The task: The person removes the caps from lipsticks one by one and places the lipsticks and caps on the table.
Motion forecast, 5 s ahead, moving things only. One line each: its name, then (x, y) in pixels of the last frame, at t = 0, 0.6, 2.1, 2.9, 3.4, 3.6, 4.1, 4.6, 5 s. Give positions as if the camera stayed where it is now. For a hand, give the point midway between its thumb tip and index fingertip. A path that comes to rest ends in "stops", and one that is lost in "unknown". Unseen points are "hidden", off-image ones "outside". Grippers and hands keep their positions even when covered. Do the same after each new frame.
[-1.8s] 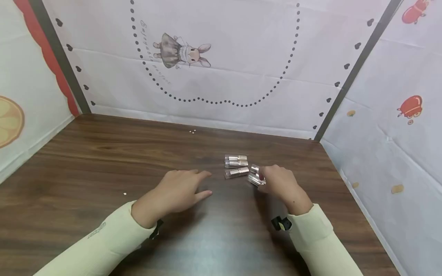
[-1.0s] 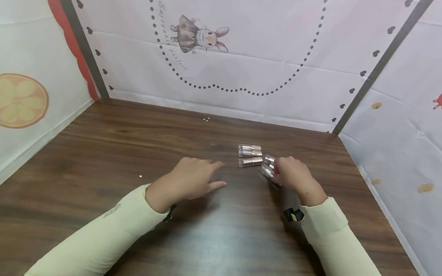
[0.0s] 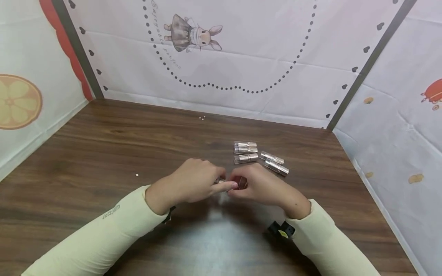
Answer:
rose-gold lipstick: (231, 183) (231, 187) (230, 196) (231, 196) (233, 195) (234, 194) (234, 195) (233, 188) (230, 187)
clear lipstick cap: (220, 181) (221, 183) (220, 193) (221, 192) (219, 193) stops
left hand: (219, 186) (215, 189) (216, 198) (213, 195) (211, 194) stops
right hand: (221, 191) (219, 197) (222, 203) (226, 204) (228, 202) (228, 202) (229, 200) (225, 195) (223, 194)

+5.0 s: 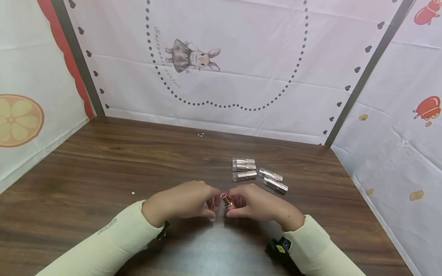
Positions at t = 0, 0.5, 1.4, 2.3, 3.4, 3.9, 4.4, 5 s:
rose-gold lipstick: (277, 186) (277, 186) (277, 186) (277, 186) (275, 182) (272, 183) (266, 189) (265, 189)
clear lipstick cap: (268, 181) (268, 181) (268, 181) (268, 181) (268, 180) (266, 181) (259, 188) (257, 187)
right hand: (221, 210) (222, 212) (218, 214) (216, 212) (265, 180) (264, 184) (256, 190) (258, 190)

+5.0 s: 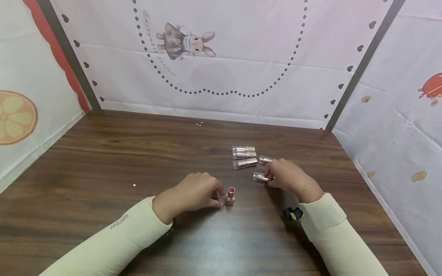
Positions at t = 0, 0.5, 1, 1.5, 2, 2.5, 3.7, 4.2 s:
rose-gold lipstick: (265, 178) (251, 177) (246, 175) (242, 175) (238, 175) stops
clear lipstick cap: (258, 176) (243, 175) (237, 174) (232, 173) (228, 172) stops
left hand: (213, 202) (213, 202) (215, 201) (217, 175) (221, 174) (219, 173) (222, 175) (222, 176)
right hand: (259, 179) (241, 180) (235, 180) (231, 179) stops

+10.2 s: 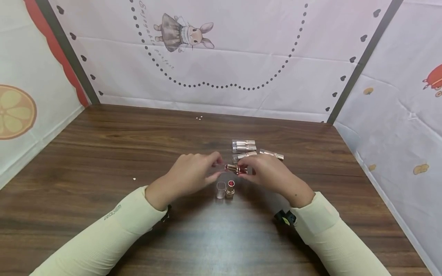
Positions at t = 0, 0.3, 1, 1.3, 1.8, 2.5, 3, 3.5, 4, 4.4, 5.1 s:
rose-gold lipstick: (235, 169) (235, 172) (234, 178) stops
clear lipstick cap: (217, 169) (217, 170) (220, 175) (219, 178) stops
rose-gold lipstick: (274, 155) (274, 155) (274, 155) (274, 155) (274, 155) (266, 157) (267, 164) (265, 166) (259, 170) (253, 167) (242, 163)
clear lipstick cap: (264, 152) (264, 152) (264, 152) (264, 152) (264, 152) (262, 154) (261, 160) (258, 163) (251, 167) (245, 166) (233, 162)
left hand: (212, 169) (214, 172) (211, 177) (209, 182) (209, 182) (208, 183) (208, 183) (207, 183) (207, 183) (206, 181) (210, 165)
right hand: (230, 173) (229, 176) (226, 184) (224, 186) (226, 186) (253, 159) (255, 161) (252, 164) (247, 168) (242, 168) (231, 166)

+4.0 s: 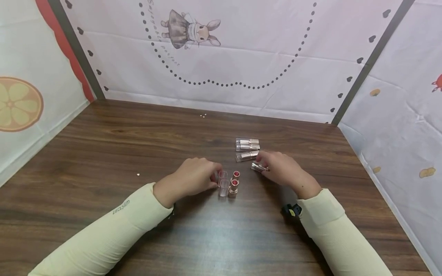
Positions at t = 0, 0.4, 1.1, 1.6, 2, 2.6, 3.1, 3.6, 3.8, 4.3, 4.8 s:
rose-gold lipstick: (263, 169) (258, 166) (247, 161) (242, 162) (241, 162) stops
clear lipstick cap: (256, 166) (249, 164) (237, 160) (231, 161) (230, 161) (228, 161) stops
left hand: (211, 181) (210, 178) (214, 163) (222, 161) (221, 163) (220, 163) (221, 165) stops
right hand: (250, 167) (246, 167) (235, 164) (232, 165) stops

